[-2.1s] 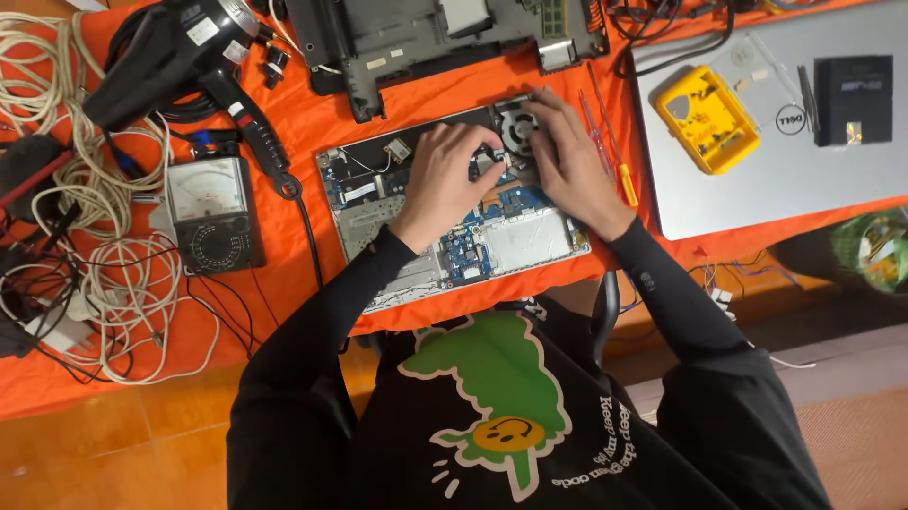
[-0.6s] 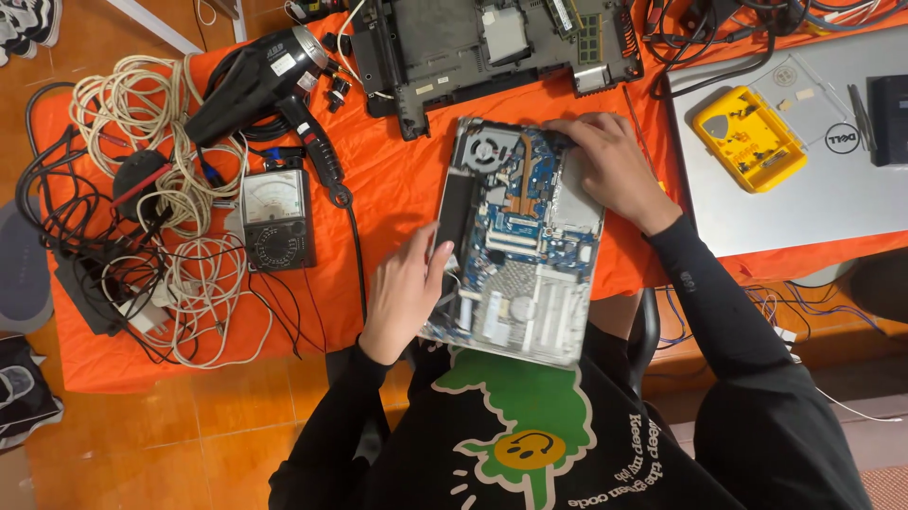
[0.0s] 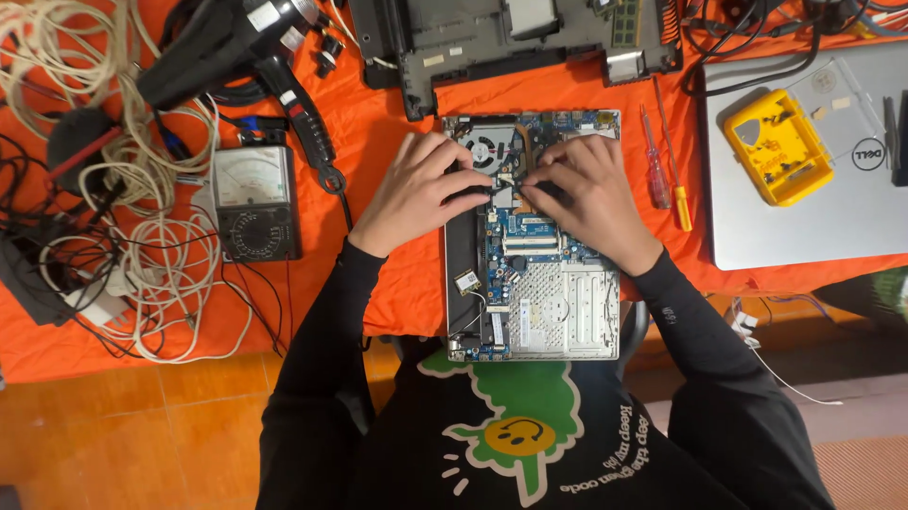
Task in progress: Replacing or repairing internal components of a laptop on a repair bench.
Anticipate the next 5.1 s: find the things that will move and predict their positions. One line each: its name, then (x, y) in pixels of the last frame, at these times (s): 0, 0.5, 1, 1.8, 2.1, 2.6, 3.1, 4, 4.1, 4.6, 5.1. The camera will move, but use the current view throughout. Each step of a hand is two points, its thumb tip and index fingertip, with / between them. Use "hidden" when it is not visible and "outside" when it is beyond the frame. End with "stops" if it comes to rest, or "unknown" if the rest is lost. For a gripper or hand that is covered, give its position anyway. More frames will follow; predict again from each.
left hand: (484, 201)/(482, 183) (484, 203)/(479, 193) (483, 202)/(486, 193) (494, 188)/(489, 187) (493, 186)/(488, 184) (489, 185)/(493, 180) (489, 182)/(490, 177) (492, 177)/(498, 169) (490, 179)/(497, 169) (487, 179)/(496, 170) (502, 180)/(494, 166)

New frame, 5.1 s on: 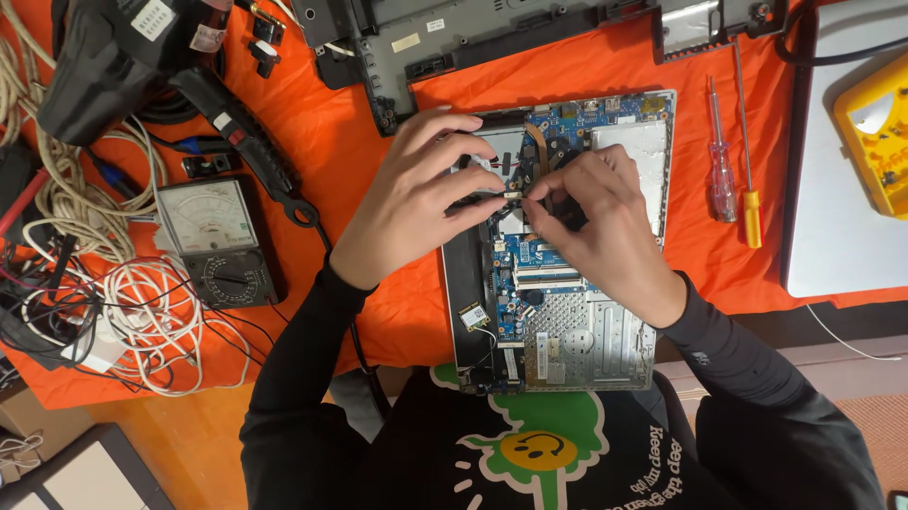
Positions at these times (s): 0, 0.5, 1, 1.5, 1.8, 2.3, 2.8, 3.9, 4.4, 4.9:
left hand: (499, 204)/(487, 190) (496, 198)/(472, 152) (495, 202)/(462, 155) (498, 200)/(471, 143) (495, 201)/(470, 145) (496, 202)/(472, 143) (498, 200)/(475, 144) (500, 212)/(474, 173) (494, 228)/(475, 221) (492, 226)/(478, 219)
right hand: (533, 212)/(539, 200) (529, 209)/(537, 196) (525, 207)/(537, 194) (527, 210)/(537, 120) (528, 213)/(537, 126) (530, 217)/(537, 126) (528, 209)/(539, 129) (520, 228)/(531, 217) (520, 216)/(529, 202) (519, 214)/(526, 198)

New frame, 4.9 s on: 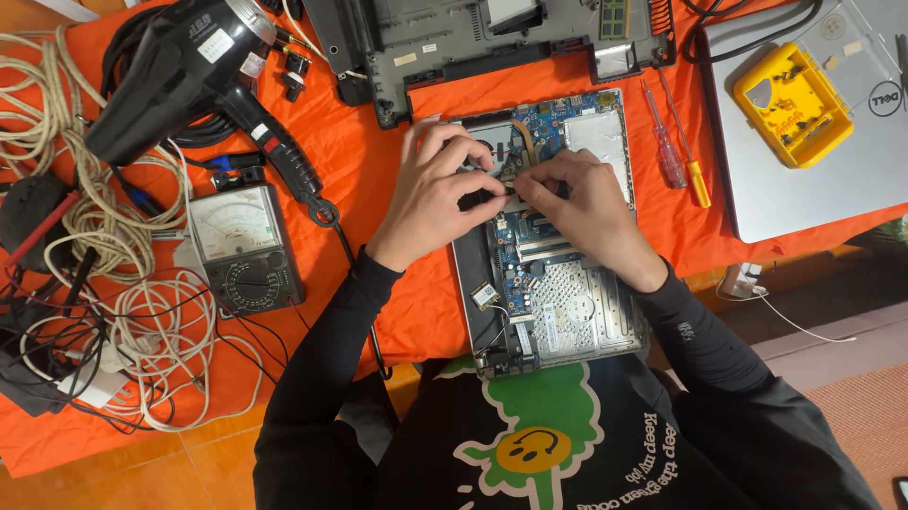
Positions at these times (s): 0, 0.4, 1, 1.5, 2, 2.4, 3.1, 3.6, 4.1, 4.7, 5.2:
left hand: (501, 201)/(488, 196) (512, 201)/(493, 192) (512, 198)/(495, 188) (508, 197)/(497, 193) (504, 200)/(501, 194) (501, 197)/(499, 193) (498, 197)/(493, 190) (498, 176)/(498, 150) (504, 177)/(490, 132) (501, 179)/(480, 124) (502, 178)/(479, 124)
right hand: (521, 189)/(524, 179) (521, 183)/(520, 177) (518, 185)/(528, 178) (521, 190)/(529, 180) (523, 188)/(529, 179) (521, 187)/(530, 180) (516, 183)/(527, 176) (514, 177)/(523, 169) (531, 173)/(536, 136) (524, 175)/(521, 101) (522, 176)/(520, 104)

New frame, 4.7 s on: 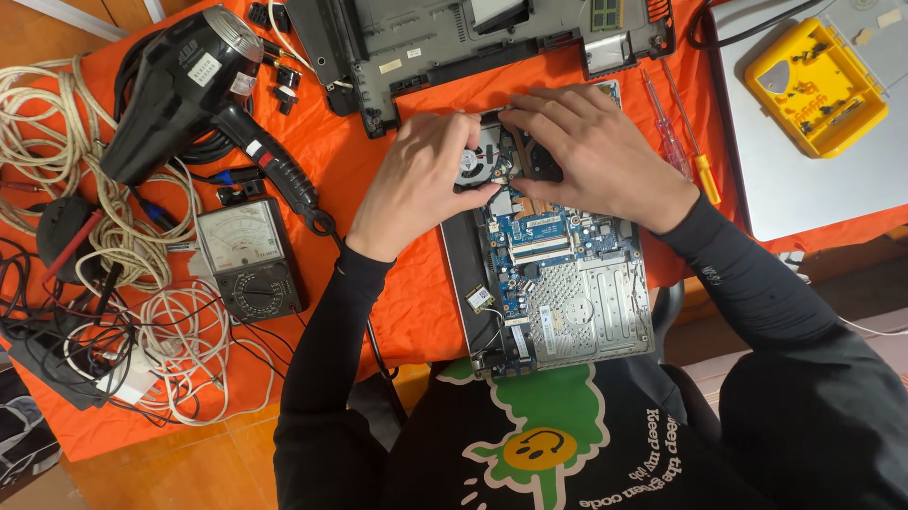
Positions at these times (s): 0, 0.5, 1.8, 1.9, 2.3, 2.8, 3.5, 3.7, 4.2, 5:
yellow-handled screwdriver: (697, 146) (697, 146) (697, 146) (697, 146) (697, 146) (697, 146) (697, 146) (697, 146) (697, 146) (731, 164)
left hand: (495, 190)/(469, 138) (496, 189)/(468, 137) (492, 188)/(482, 131) (492, 188)/(484, 125) (487, 189)/(476, 119) (488, 185)/(479, 114) (473, 181)/(468, 120) (474, 183)/(464, 124) (482, 183)/(469, 128) (486, 177)/(464, 131)
right hand: (517, 186)/(510, 113) (514, 187)/(509, 116) (515, 189)/(515, 137) (516, 191)/(515, 136) (512, 190)/(513, 139) (509, 186)/(517, 135) (504, 183)/(507, 133) (501, 179)/(506, 129) (515, 179)/(522, 116) (719, 198)/(735, 193)

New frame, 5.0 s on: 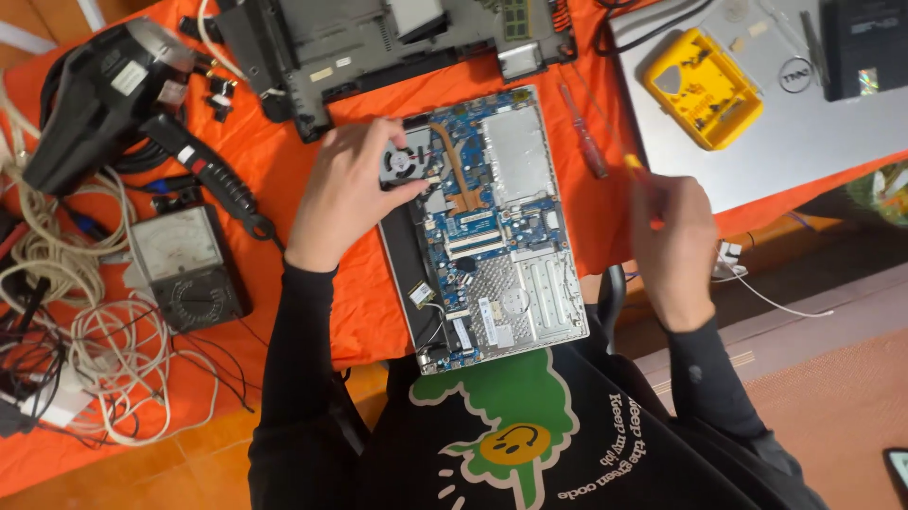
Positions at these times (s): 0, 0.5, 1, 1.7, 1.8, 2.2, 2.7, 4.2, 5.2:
yellow-handled screwdriver: (631, 160) (536, 249) (592, 232) (564, 167) (559, 156) stops
clear red tester screwdriver: (583, 133) (583, 133) (583, 133) (574, 136) (581, 137) (484, 214) (480, 218) (473, 221) (467, 222)
right hand: (633, 192)/(645, 187) (576, 268)/(577, 249) (613, 248)/(616, 230) (579, 157)/(592, 148) (580, 152)/(595, 151) (502, 234)/(497, 202) (494, 234)/(491, 206) (482, 233)/(475, 206) (477, 234)/(472, 208)

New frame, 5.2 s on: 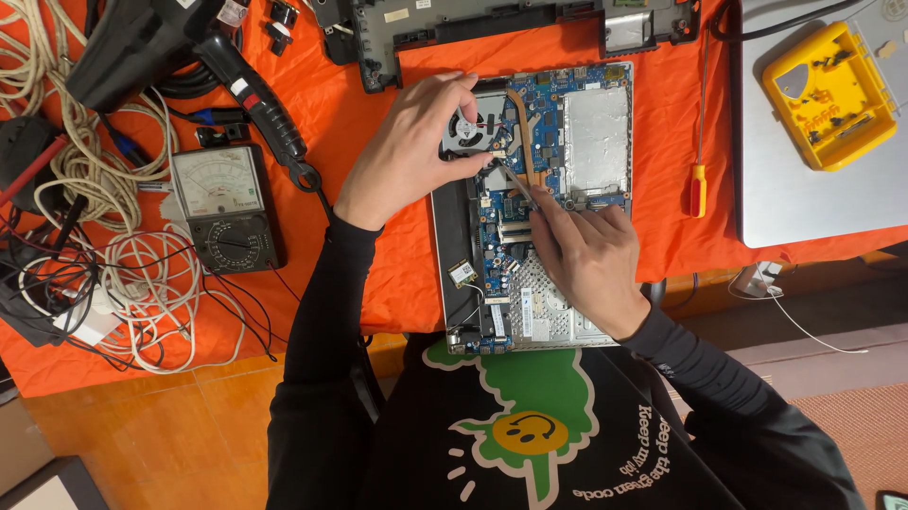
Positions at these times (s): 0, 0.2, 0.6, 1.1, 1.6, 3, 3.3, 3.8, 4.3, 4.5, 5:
clear red tester screwdriver: (533, 203) (533, 202) (530, 202) (526, 203) (529, 205) (512, 210) (511, 208) (557, 210) (549, 203) (546, 200) (542, 201)
left hand: (487, 157)/(471, 101) (486, 156)/(472, 96) (485, 157)/(474, 82) (487, 156)/(476, 91) (487, 159)/(475, 90) (484, 158)/(468, 113) (486, 157)/(465, 124) (484, 163)/(473, 118) (488, 158)/(466, 130) (489, 157)/(469, 117) (489, 160)/(470, 103)
right hand: (537, 215)/(539, 187) (538, 215)/(536, 185) (535, 217)/(535, 188) (528, 220)/(529, 189) (532, 222)/(533, 193) (511, 226)/(516, 196) (516, 225)/(517, 191) (543, 228)/(563, 192) (549, 210)/(560, 188) (547, 210)/(553, 189) (544, 214)/(550, 191)

